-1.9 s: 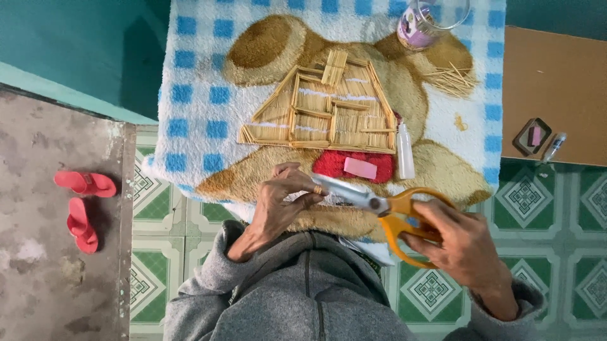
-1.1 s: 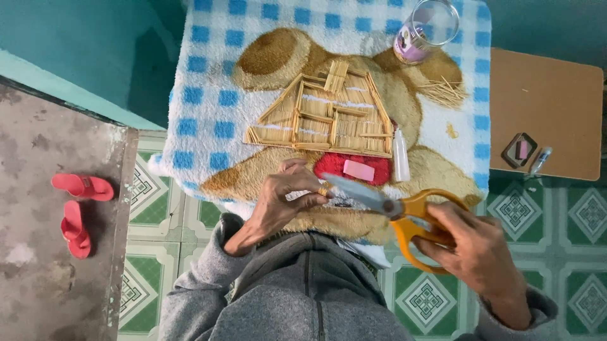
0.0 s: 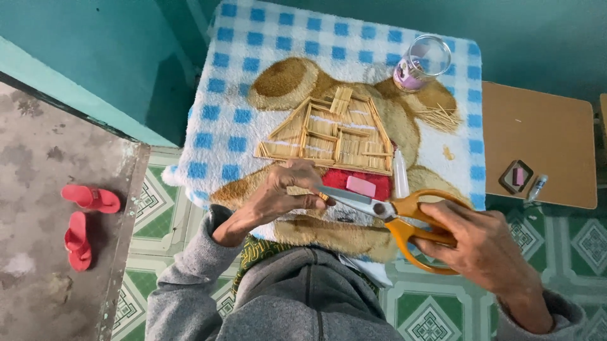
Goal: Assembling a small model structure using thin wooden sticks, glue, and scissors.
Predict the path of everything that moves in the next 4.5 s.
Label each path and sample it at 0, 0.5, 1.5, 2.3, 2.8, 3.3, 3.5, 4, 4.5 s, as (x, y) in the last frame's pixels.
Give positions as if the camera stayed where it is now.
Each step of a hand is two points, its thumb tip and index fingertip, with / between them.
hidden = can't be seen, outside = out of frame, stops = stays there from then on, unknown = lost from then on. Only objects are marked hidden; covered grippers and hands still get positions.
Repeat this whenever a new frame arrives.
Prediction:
orange-handled scissors: (389, 211) (385, 207) (408, 201) (447, 186) (431, 174) stops
small bundle of short wooden sticks: (323, 196) (325, 194) (344, 186) (339, 209) (341, 209) (347, 233) (344, 234) (336, 239) (329, 239)
left hand: (324, 206)/(327, 199) (325, 205)/(330, 194) (344, 200)/(349, 190) (346, 216)/(347, 214) (350, 217)/(351, 217) (351, 239)/(353, 231) (350, 237)/(352, 230) (348, 243)/(348, 233) (340, 243)/(339, 236)
right hand: (418, 241)/(424, 208) (413, 235)/(421, 206) (430, 227)/(436, 208) (443, 206)/(464, 206) (431, 210)/(431, 203) (343, 242)/(342, 232) (341, 241)/(341, 236) (336, 249)/(341, 251) (328, 253)/(328, 256)

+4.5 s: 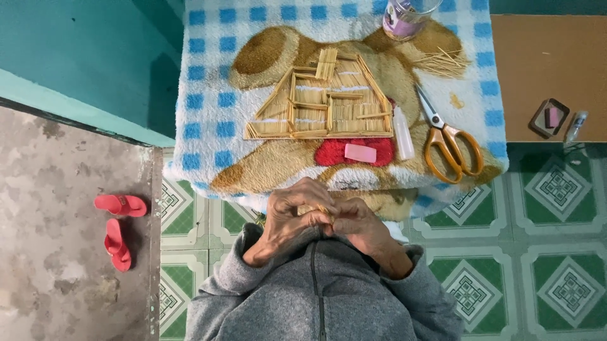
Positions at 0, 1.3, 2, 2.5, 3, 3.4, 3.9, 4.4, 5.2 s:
small bundle of short wooden sticks: (323, 209) (322, 206) (318, 202) (320, 213) (318, 212) (317, 219) (317, 221) (318, 220) (322, 216)
left hand: (332, 211)/(331, 205) (330, 217)/(325, 214) (324, 210)/(318, 212) (329, 217)/(322, 216) (327, 214)/(320, 211) (330, 226)/(318, 221) (326, 229)/(320, 225) (324, 228)/(322, 220) (325, 224)/(322, 220)
right hand: (327, 225)/(327, 228) (320, 223)/(325, 225) (317, 244)/(329, 182) (307, 234)/(315, 193) (306, 241)/(311, 191) (324, 223)/(310, 210) (319, 225)/(313, 215) (314, 223)/(314, 216) (317, 218)/(314, 209)

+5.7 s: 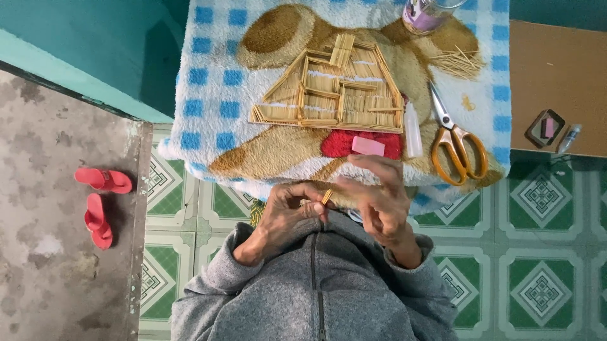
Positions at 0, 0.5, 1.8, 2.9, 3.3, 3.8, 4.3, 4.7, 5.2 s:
small bundle of short wooden sticks: (326, 197) (318, 184) (400, 214) (389, 216) (392, 178) (366, 177) (348, 187) (343, 179) (336, 207)
short wooden stick piece: hidden hidden hidden (469, 101) (452, 144) (379, 176) (360, 185) (352, 182) (350, 192)
left hand: (327, 209)/(325, 207) (321, 195)/(320, 193) (399, 222)/(397, 220) (384, 221)/(386, 219) (400, 186)/(400, 186) (373, 182)/(372, 183) (356, 192)/(354, 195) (347, 184)/(345, 186) (342, 214)/(340, 215)
right hand: (348, 199)/(333, 189) (396, 174)/(386, 162) (396, 231)/(399, 235) (475, 103)/(478, 104) (449, 139)/(455, 137) (380, 180)/(395, 172) (364, 184)/(367, 182) (356, 185)/(357, 182) (350, 186)/(347, 189)

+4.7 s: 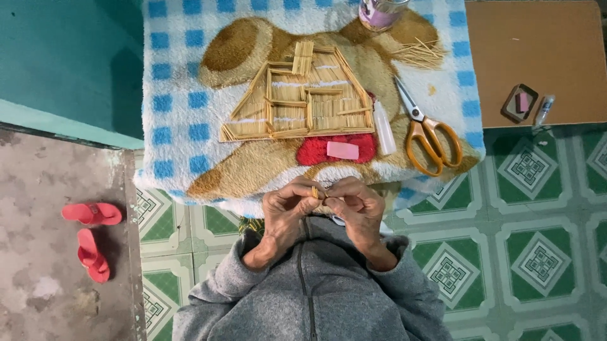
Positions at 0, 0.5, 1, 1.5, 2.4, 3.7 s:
small bundle of short wooden sticks: (315, 193) (310, 224) (301, 206) (310, 212) (317, 209) (317, 199)
short wooden stick piece: (326, 193) (326, 203) (313, 205) hidden hidden hidden
left hand: (319, 198)/(318, 199) (315, 230)/(315, 230) (306, 215)/(305, 219) (314, 220)/(314, 219) (317, 216)/(315, 211) (305, 205)/(304, 201)
right hand: (330, 196)/(331, 192) (325, 197)/(323, 200) (317, 207)/(313, 200) (324, 198)/(318, 196) (316, 209)/(315, 198) (319, 208)/(314, 191)

